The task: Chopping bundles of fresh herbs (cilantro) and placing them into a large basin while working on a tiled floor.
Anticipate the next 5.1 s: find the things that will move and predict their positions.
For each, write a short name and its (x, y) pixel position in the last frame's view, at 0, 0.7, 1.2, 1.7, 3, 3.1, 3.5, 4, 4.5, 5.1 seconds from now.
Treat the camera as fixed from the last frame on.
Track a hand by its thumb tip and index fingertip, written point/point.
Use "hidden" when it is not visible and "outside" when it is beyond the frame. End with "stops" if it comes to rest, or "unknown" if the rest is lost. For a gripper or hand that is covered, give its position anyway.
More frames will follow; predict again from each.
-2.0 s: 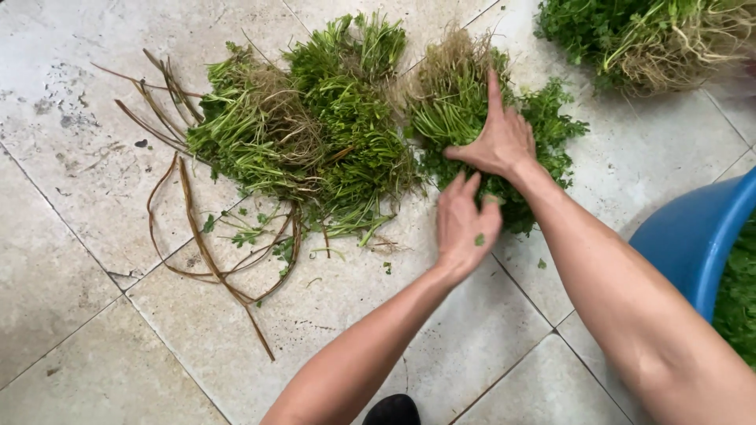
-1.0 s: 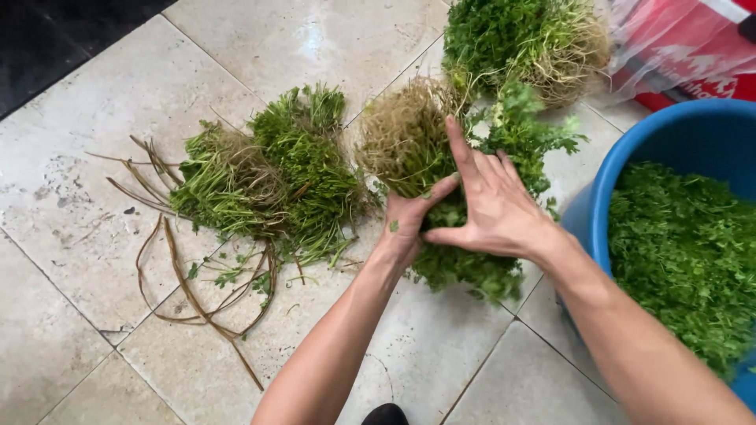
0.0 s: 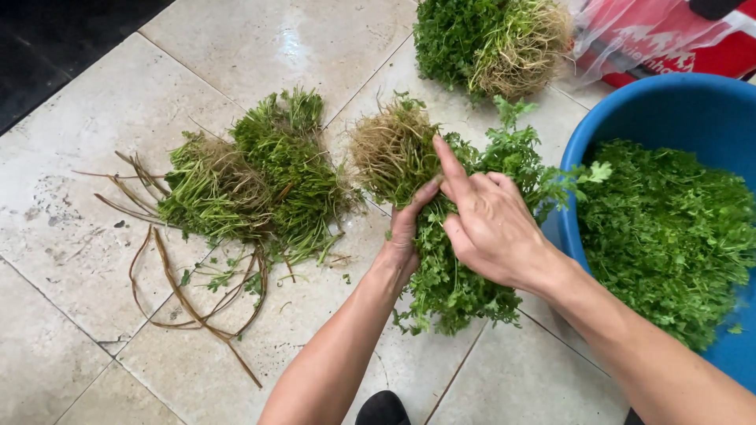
bunch of cilantro: (439, 207) (414, 193) (396, 197) (412, 206) (420, 209) (419, 209) (418, 210) (431, 220) (437, 227) (471, 227)
left hand: (434, 190)/(446, 178) (401, 192)/(405, 172) (377, 191)/(379, 175) (398, 205)/(396, 181) (408, 208)/(414, 195) (406, 207)/(414, 195) (401, 207)/(408, 194) (414, 220)/(421, 204) (423, 209)/(436, 202) (417, 183)/(441, 163)
right hand: (453, 215)/(446, 134) (460, 191)/(473, 166) (465, 222)/(466, 202) (446, 183)/(451, 169) (461, 173)/(486, 150) (462, 171)/(483, 159) (463, 178)/(458, 165) (454, 146)/(457, 128) (406, 235)/(470, 154) (444, 232)/(466, 153)

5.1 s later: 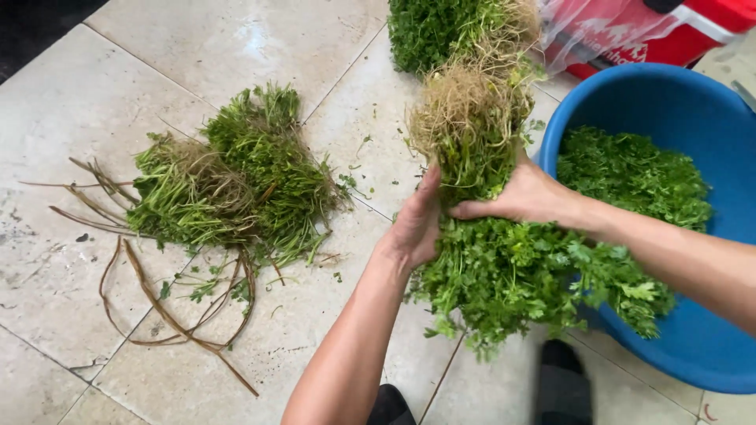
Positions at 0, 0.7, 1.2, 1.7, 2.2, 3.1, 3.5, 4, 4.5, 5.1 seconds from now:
bunch of cilantro: (482, 210) (347, 235) (337, 245) (345, 248) (330, 251) (315, 254) (324, 255) (328, 250) (316, 253) (310, 250)
left hand: (426, 168)/(449, 144) (311, 212)/(310, 210) (269, 226)/(279, 225) (326, 230)/(324, 213) (352, 253)/(346, 239) (333, 257)/(340, 241) (322, 278)/(330, 262) (316, 282)/(325, 266) (315, 286)/(325, 269) (311, 289)/(323, 272)
right hand: (454, 216)/(474, 132) (340, 241)/(341, 193) (317, 254)/(315, 219) (343, 243)/(333, 238) (345, 184)/(348, 160) (339, 249)/(322, 215) (353, 258)/(320, 218) (353, 256)/(328, 212) (340, 268)/(306, 211) (339, 258)/(312, 215)

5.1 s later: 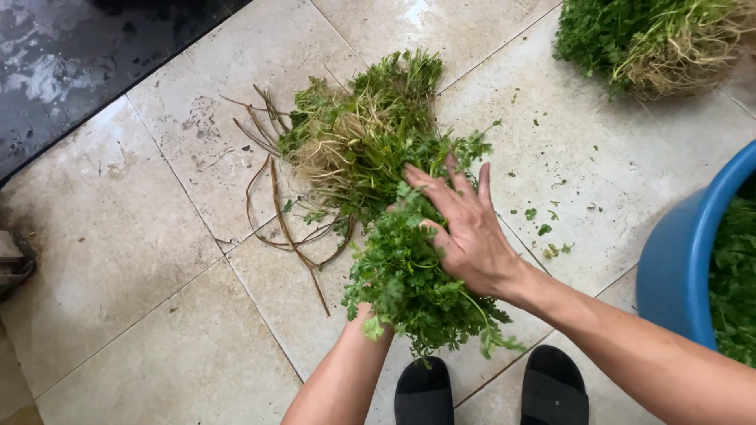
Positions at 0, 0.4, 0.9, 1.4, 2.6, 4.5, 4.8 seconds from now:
bunch of cilantro: (396, 215) (393, 217) (380, 213) (377, 215) (406, 211) (326, 162) (334, 101)
left hand: (389, 250)/(403, 239) (387, 249)/(401, 240) (372, 254)/(388, 245) (365, 266)/(383, 255) (359, 260)/(377, 252) (307, 162)/(330, 153) (313, 95)/(322, 101)
right hand: (425, 221)/(410, 175) (425, 214)/(419, 148) (462, 217)/(447, 201) (466, 230)/(463, 220) (441, 214)/(432, 189) unknown

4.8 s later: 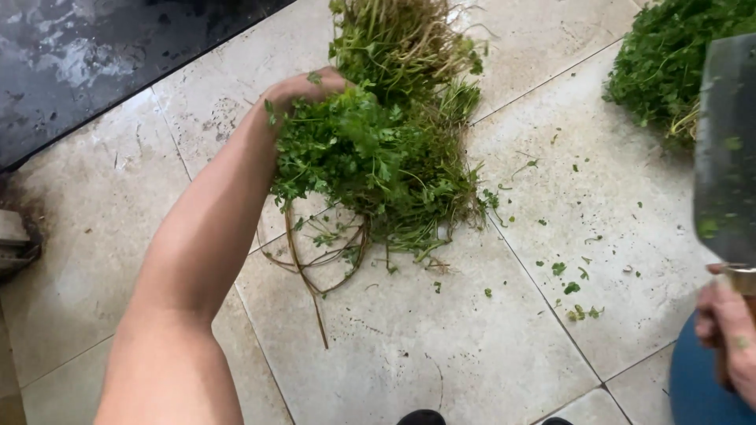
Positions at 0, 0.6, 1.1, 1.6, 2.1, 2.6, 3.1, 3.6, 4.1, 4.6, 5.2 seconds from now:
bunch of cilantro: (372, 100) (399, 161) (398, 171) (401, 169) (401, 176) (394, 178) (370, 206) (372, 237) (400, 250) (407, 264) (323, 243)
knife with wooden handle: (730, 207) (467, 158) (442, 162) (441, 166) (437, 160) (442, 181) (437, 174) (422, 171) (422, 171) (422, 171) (462, 163)
left hand: (352, 92)/(359, 99) (409, 174)/(389, 161) (415, 177)/(394, 169) (414, 183)/(392, 166) (415, 181)/(392, 159) (415, 180)/(388, 154) (382, 198)/(376, 152) (389, 230)/(359, 174) (406, 234)/(376, 200) (410, 243)/(396, 209) (328, 234)/(302, 194)
right hand: (729, 308)/(717, 311) (481, 232)/(490, 213) (459, 217)/(468, 211) (463, 227)/(470, 222) (453, 212)/(460, 215) (463, 236)/(467, 235) (454, 223)/(458, 222) (443, 193)/(445, 176) (438, 200)/(435, 197) (451, 177)/(454, 175) (487, 204)/(498, 183)

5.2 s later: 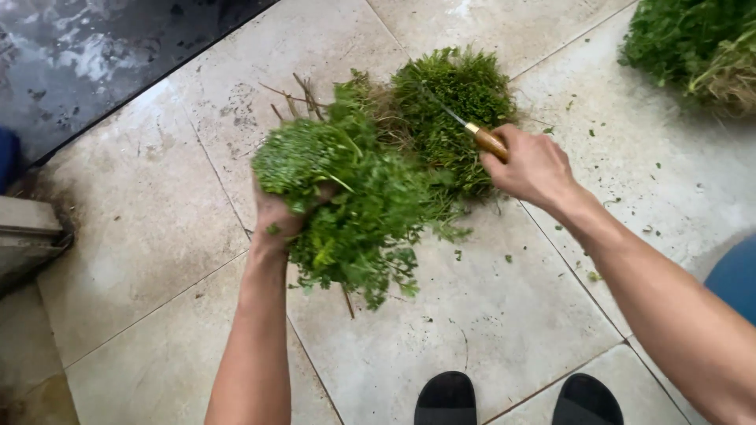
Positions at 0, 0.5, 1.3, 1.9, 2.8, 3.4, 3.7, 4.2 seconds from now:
bunch of cilantro: (337, 195) (550, 218) outside outside outside outside outside outside
knife with wooden handle: (463, 122) outside outside outside stops
left hand: (341, 184)/(315, 150) (544, 215)/(547, 160) outside outside outside outside outside outside
right hand: (489, 158)/(499, 140) outside outside outside outside outside outside outside

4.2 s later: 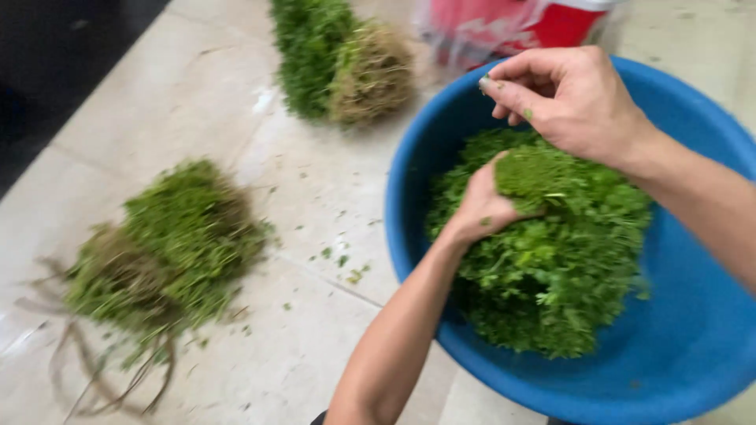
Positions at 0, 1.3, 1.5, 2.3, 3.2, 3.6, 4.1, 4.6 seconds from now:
bunch of cilantro: (543, 218) (576, 203) (581, 201) (537, 224) (605, 221) (584, 217) (575, 220) (575, 212)
right hand: (492, 97)/(485, 85) (213, 218)/(200, 190) (336, 129)/(318, 98) (511, 219)/(583, 113) (597, 171)/(688, 102) (585, 174)/(667, 103) (581, 172)/(653, 99) (614, 167)/(646, 112)

